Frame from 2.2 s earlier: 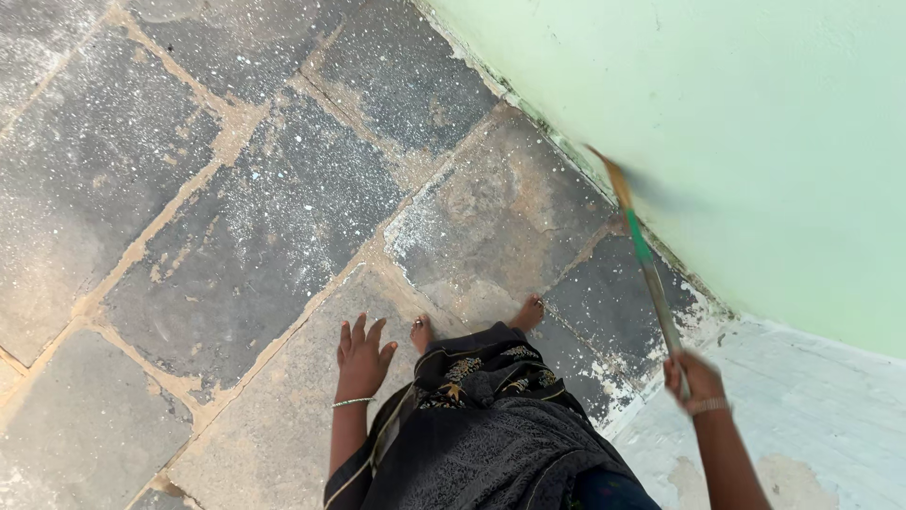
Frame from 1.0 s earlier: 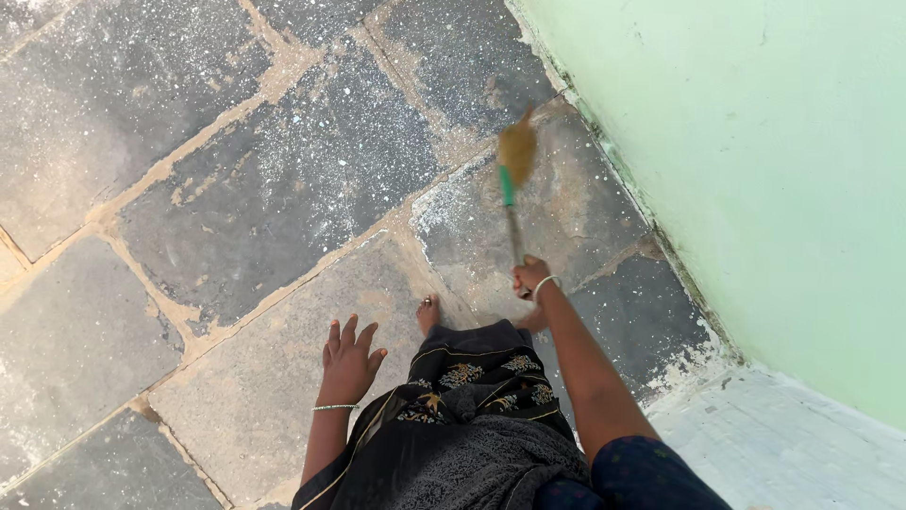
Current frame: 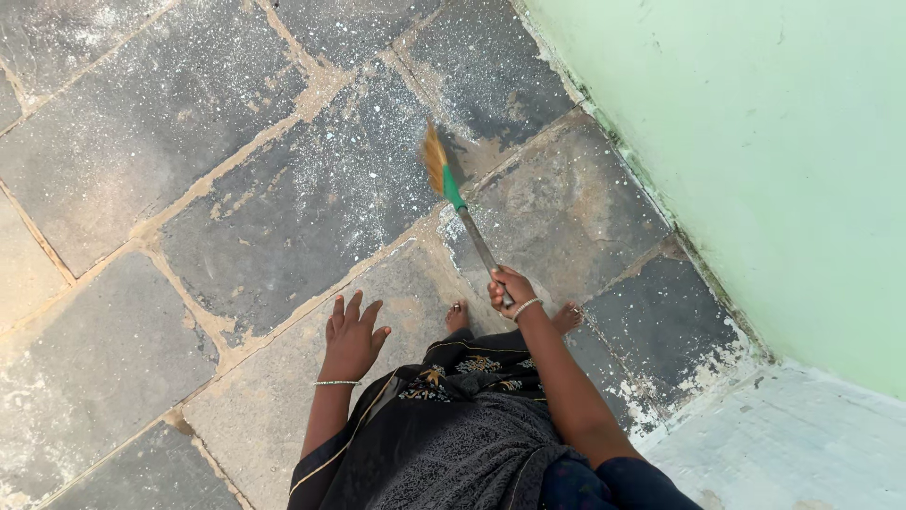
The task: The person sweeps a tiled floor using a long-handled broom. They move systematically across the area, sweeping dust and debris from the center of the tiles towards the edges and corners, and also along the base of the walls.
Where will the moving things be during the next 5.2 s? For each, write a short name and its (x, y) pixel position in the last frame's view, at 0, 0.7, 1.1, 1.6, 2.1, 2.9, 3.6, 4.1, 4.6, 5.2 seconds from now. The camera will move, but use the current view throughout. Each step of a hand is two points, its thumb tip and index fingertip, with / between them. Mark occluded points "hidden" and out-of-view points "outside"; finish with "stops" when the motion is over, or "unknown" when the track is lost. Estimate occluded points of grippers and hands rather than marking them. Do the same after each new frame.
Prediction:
grass broom with green collar and metal handle: (459, 205) (452, 312) (488, 268) (511, 266) (521, 322) (605, 356) (494, 314) (500, 277) (532, 240) (542, 180)
left hand: (389, 331)/(379, 303) (370, 365)/(357, 337) (387, 390)/(373, 362) (394, 427)/(379, 398) (403, 434)/(388, 404) (403, 439)/(388, 410) (376, 412)/(362, 384) (345, 350)/(332, 321) (341, 333)/(330, 304) (342, 308)/(334, 279)
right hand: (492, 271)/(489, 267) (514, 350)/(508, 345) (546, 348)/(545, 327) (553, 345)/(551, 338) (578, 355)/(585, 363) (691, 389)/(696, 381) (537, 365)/(540, 362) (551, 353)/(549, 347) (587, 340)/(591, 306) (557, 282)/(575, 260)

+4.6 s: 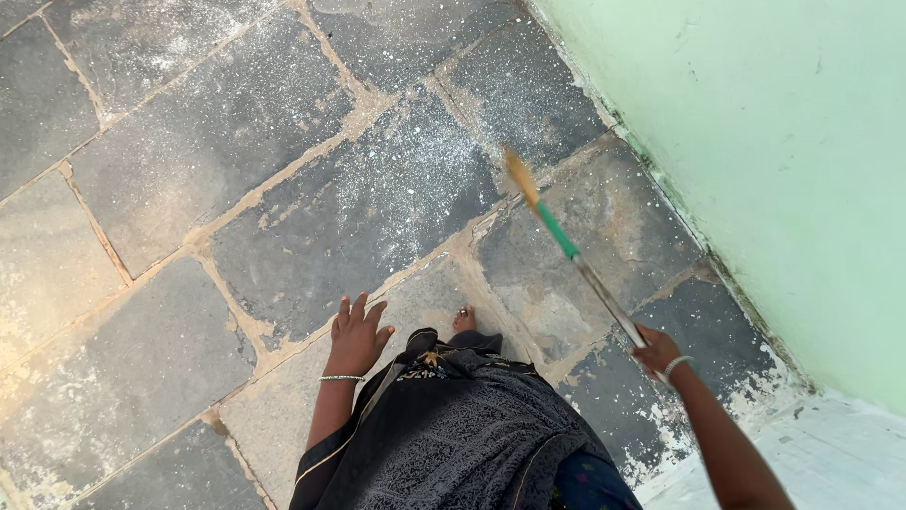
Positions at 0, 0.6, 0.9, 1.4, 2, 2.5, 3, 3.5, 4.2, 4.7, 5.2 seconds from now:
grass broom with green collar and metal handle: (571, 252) (582, 196) (579, 271) (518, 188) (467, 158) (572, 210) (578, 114) (560, 8) (543, 31) outside outside
left hand: (392, 331)/(383, 304) (395, 307)/(387, 280) (380, 304)/(371, 279) (370, 293)/(362, 267) (363, 283)/(355, 259) (359, 260)/(349, 239) (398, 163)/(387, 142) (412, 136)/(400, 120) (409, 126)/(395, 114) (407, 123)/(391, 111) (406, 129)/(391, 118)
right hand: (625, 350)/(629, 318) (595, 293)/(613, 273) (550, 318)/(551, 326) (510, 273)/(518, 264) (482, 238)/(485, 237) (546, 216)/(553, 222) (566, 179)/(570, 184) (544, 68)/(550, 67) (528, 85)/(535, 85) (549, 67)/(556, 65) (537, 36)/(544, 21)

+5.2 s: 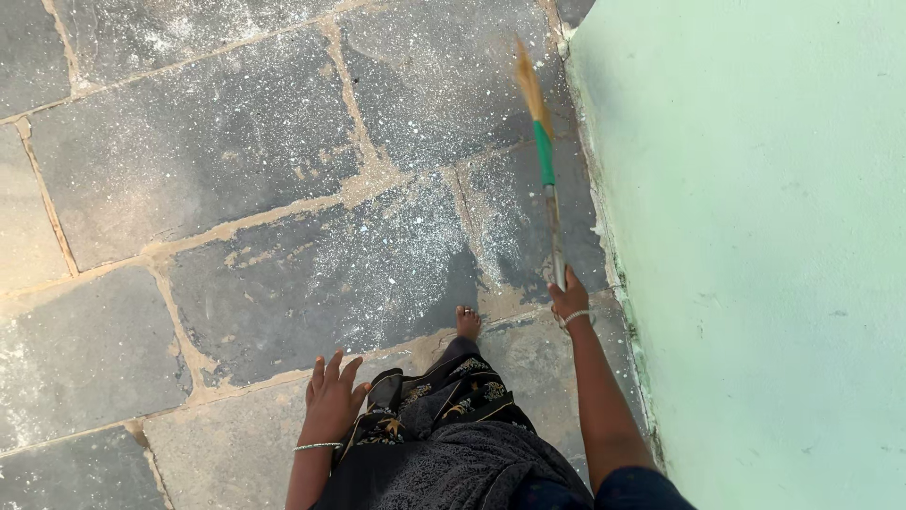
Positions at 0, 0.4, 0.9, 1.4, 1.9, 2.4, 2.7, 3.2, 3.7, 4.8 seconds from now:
grass broom with green collar and metal handle: (548, 176) (546, 183) (501, 231) (552, 292) (439, 252) (471, 362) (407, 259) (452, 383) (510, 356) (511, 240)
left hand: (368, 387)/(358, 359) (369, 391)/(359, 364) (359, 404)/(348, 378) (343, 416)/(332, 390) (336, 450)/(324, 423) (320, 475)/(308, 449) (319, 487)/(307, 460) (298, 500)/(287, 473) (301, 486)/(290, 459) (333, 430)/(317, 408)
right hand: (549, 283)/(564, 263) (545, 251)/(549, 254) (485, 303)/(491, 299) (531, 362)/(534, 360) (457, 324)/(460, 319) (456, 389)/(459, 393) (423, 340)/(428, 340) (438, 396)/(445, 406) (545, 486)/(546, 479) (577, 293)/(581, 274)

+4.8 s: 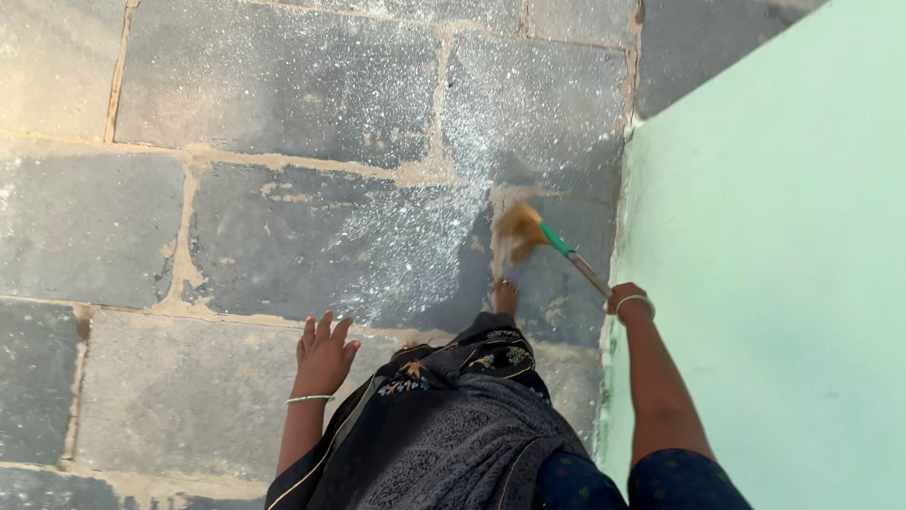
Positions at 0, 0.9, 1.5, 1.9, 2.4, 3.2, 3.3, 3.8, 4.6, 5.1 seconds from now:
grass broom with green collar and metal handle: (561, 246) (571, 137) (615, 145) (646, 194) (591, 147) (497, 175) (453, 227) (406, 421) (349, 421) (358, 466)
left hand: (357, 345)/(348, 320) (454, 305)/(442, 283) (454, 301)/(442, 279) (458, 298)/(445, 277) (456, 312)/(442, 289) (432, 368)/(415, 347) (428, 387)/(410, 367) outside/(386, 505) outside outside
right hand: (605, 310)/(611, 296) (569, 211)/(575, 213) (611, 210)/(617, 208) (613, 246)/(617, 263) (583, 224)/(586, 218) (539, 276)/(533, 261) (530, 308)/(520, 287) (470, 441)/(473, 433) (395, 441)/(400, 437) (433, 488)/(434, 475)

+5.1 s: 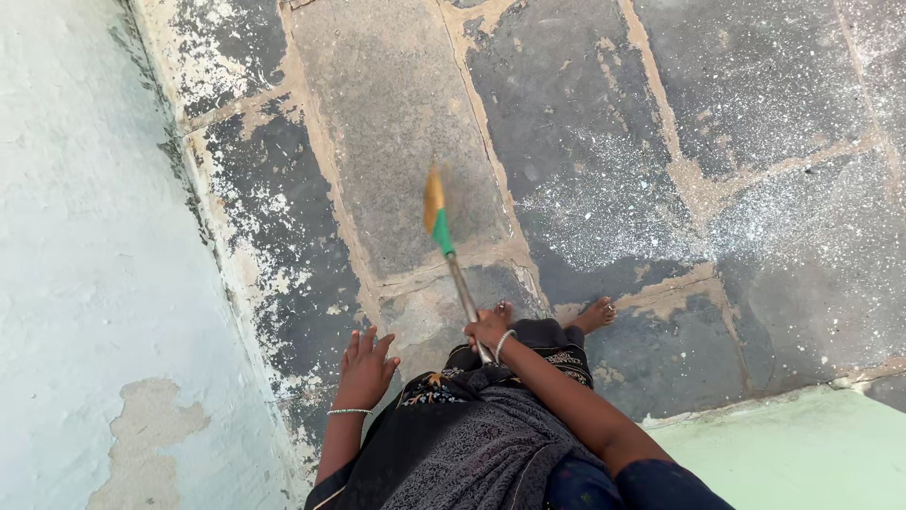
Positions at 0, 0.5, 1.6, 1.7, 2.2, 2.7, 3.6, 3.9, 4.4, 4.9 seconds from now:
grass broom with green collar and metal handle: (447, 251) (581, 260) (668, 290) (636, 306) (837, 315) (767, 359) (666, 262) (763, 247) (645, 181) (776, 197)
left hand: (396, 362)/(390, 336) (401, 353)/(395, 328) (500, 298)/(503, 272) (510, 295)/(514, 269) (569, 292)/(574, 265) (626, 286)/(632, 259) (603, 292)/(603, 264) (587, 299)/(583, 272) (554, 318)/(548, 291) (574, 301)/(571, 274)
right hand: (463, 328)/(468, 323) (566, 329)/(571, 323) (642, 388)/(645, 373) (632, 401)/(636, 382) (764, 373)/(771, 374) (744, 432)/(746, 437) (662, 333)/(662, 334) (710, 326)/(714, 317) (639, 241)/(638, 242) (731, 279)/(735, 270)

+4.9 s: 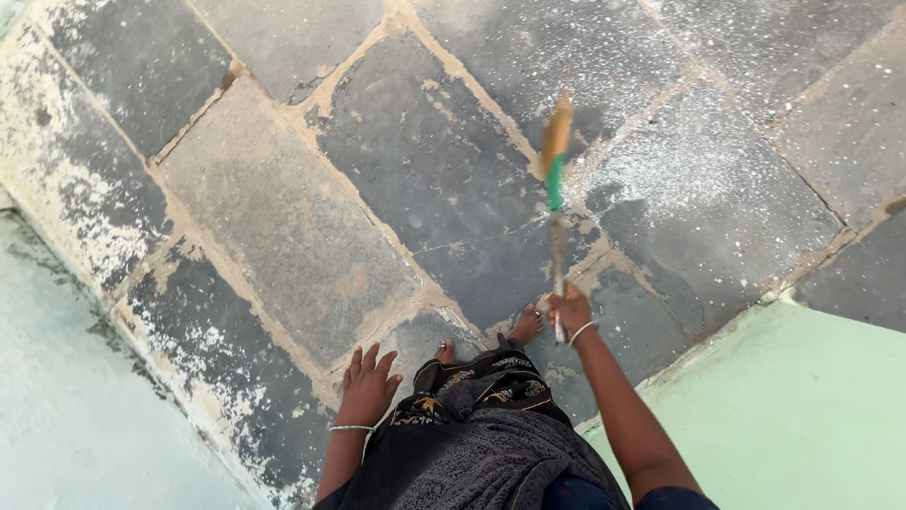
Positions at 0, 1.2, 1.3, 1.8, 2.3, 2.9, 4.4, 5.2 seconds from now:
grass broom with green collar and metal handle: (555, 208) (628, 290) (685, 283) (604, 306) (781, 368) (666, 330) (388, 165) (439, 43)
left hand: (400, 380)/(393, 354) (443, 346)/(442, 317) (446, 344)/(445, 316) (466, 333)/(466, 304) (470, 334)/(469, 304) (459, 332)/(459, 302) (330, 230)/(324, 206) (305, 199)/(296, 180)
right hand: (547, 294)/(550, 283) (633, 345)/(634, 349) (655, 335)/(658, 339) (606, 396)/(614, 380) (689, 416)/(690, 425) (627, 411)/(632, 418) (426, 233)/(429, 223) (443, 127)/(455, 116)

